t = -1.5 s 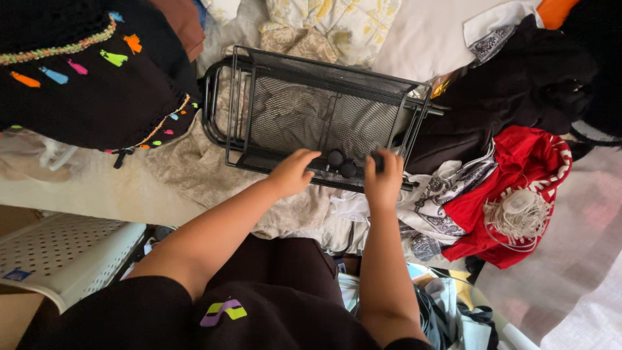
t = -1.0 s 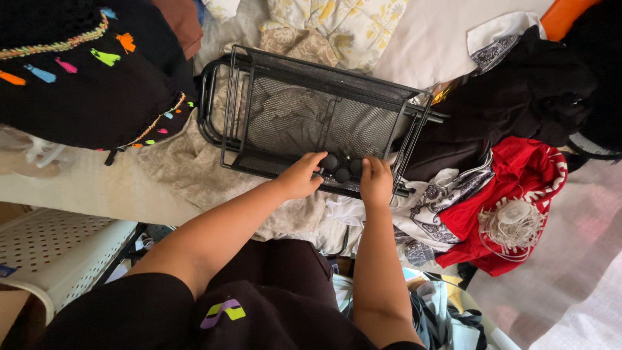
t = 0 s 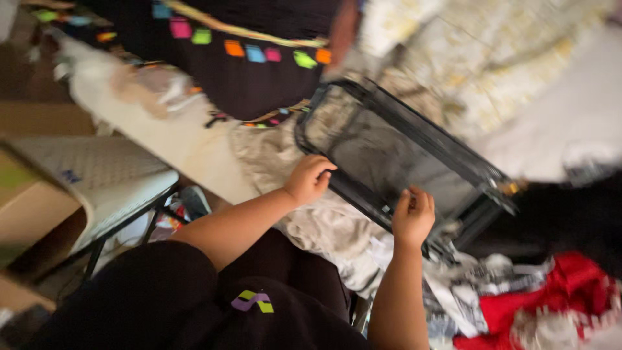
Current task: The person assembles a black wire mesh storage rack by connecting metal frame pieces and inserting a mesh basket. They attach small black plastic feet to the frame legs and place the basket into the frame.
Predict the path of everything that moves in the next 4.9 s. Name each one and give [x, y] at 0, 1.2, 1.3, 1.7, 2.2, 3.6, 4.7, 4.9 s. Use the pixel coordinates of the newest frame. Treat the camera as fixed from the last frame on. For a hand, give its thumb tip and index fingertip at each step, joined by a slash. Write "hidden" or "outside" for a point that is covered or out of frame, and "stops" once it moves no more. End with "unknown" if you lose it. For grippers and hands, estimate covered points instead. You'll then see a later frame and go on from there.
small black plastic clips: hidden hidden [239, 130] [317, 166] [395, 200] [412, 213] [430, 215] [430, 213]
left hand: [327, 174]/[332, 168] [236, 130]/[238, 125] [246, 129]/[247, 132] [309, 152]/[327, 152] [396, 189]/[407, 196] [413, 222]/[414, 216] [429, 215]/[428, 214] [431, 211]/[428, 211]
right hand: [407, 191]/[410, 189] [296, 159]/[294, 154] [299, 164]/[297, 157] [331, 179]/[338, 160] [389, 210]/[404, 198] [418, 225]/[423, 217] [440, 235]/[443, 238] [433, 236]/[439, 239]

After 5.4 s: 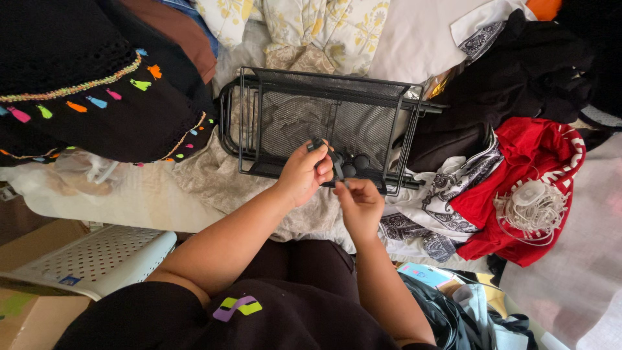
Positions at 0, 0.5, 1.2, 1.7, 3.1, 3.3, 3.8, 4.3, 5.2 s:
small black plastic clips: [328, 157] [334, 155] [331, 158] [339, 167] [338, 171] [339, 178] [340, 188] [335, 164] [334, 166]
left hand: [323, 145]/[325, 150] [334, 155]/[331, 160] [340, 164]/[339, 161] [343, 167]/[341, 166] [345, 172]/[348, 162] [344, 178]/[349, 168] [341, 187]/[351, 174] [340, 178]/[350, 161] [340, 164]/[343, 165]
right hand: [339, 185]/[346, 184] [353, 178]/[355, 176] [340, 182]/[347, 175] [338, 187]/[345, 160] [356, 168]/[364, 165] [359, 171]/[365, 174] [367, 167]/[380, 172] [371, 161]/[369, 150] [353, 173]/[354, 168]

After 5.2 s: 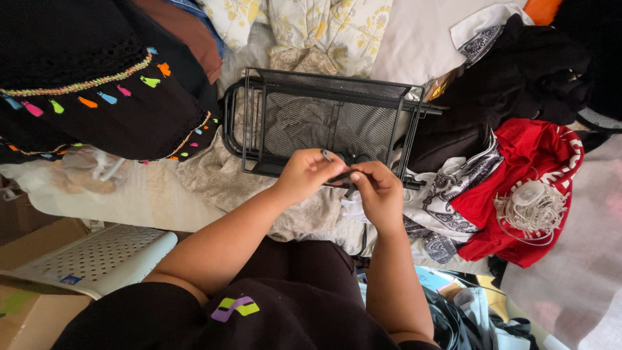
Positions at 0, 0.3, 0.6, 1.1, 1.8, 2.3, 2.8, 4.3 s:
small black plastic clips: [335, 167] [320, 149] [330, 160] [341, 161] [345, 163] [342, 162] [318, 149] [350, 162]
left hand: [341, 165]/[344, 167] [329, 155]/[339, 157] [341, 169]/[336, 173] [335, 155]/[337, 169] [344, 166]/[340, 179] [340, 166]/[335, 179] [313, 147]/[328, 150] [342, 172]/[348, 158]
right hand: [354, 174]/[354, 169] [367, 170]/[364, 169] [368, 168]/[365, 160] [365, 173]/[371, 161] [365, 167]/[365, 162] [361, 162]/[360, 160] [357, 176]/[362, 173] [360, 163]/[359, 157]

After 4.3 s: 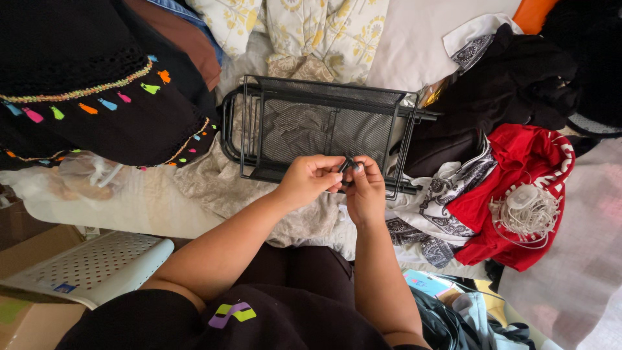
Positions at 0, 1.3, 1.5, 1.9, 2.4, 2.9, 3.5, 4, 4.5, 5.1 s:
small black plastic clips: [348, 166] [350, 165] [343, 166] [337, 138] [338, 144] [351, 143] [362, 141] [356, 145] [351, 143] [346, 144]
left hand: [340, 176]/[345, 162] [343, 169]/[345, 167] [338, 164]/[342, 164] [342, 143]/[343, 132] [344, 146]/[342, 141] [348, 147]/[344, 140] [358, 149]/[361, 137] [350, 151]/[346, 135] [349, 145]/[347, 136] [341, 141]/[344, 140]
right hand: [358, 167]/[356, 161] [351, 171]/[359, 160] [347, 173]/[355, 164] [362, 158]/[363, 152] [367, 159]/[365, 149] [360, 147]/[366, 143] [368, 147]/[365, 142] [357, 150]/[357, 149] [354, 150]/[356, 150] [352, 154]/[351, 147]

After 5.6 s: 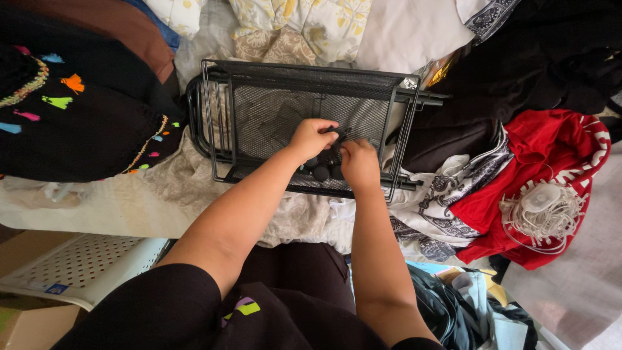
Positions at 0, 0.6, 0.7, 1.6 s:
small black plastic clips: [333, 133] [338, 132] [338, 130] [344, 143]
left hand: [337, 135]/[339, 125] [333, 122]/[343, 125] [333, 119]/[343, 123] [317, 119]/[323, 116]
right hand: [342, 148]/[343, 143] [346, 136]/[346, 130] [343, 135]/[345, 130] [344, 143]/[349, 140]

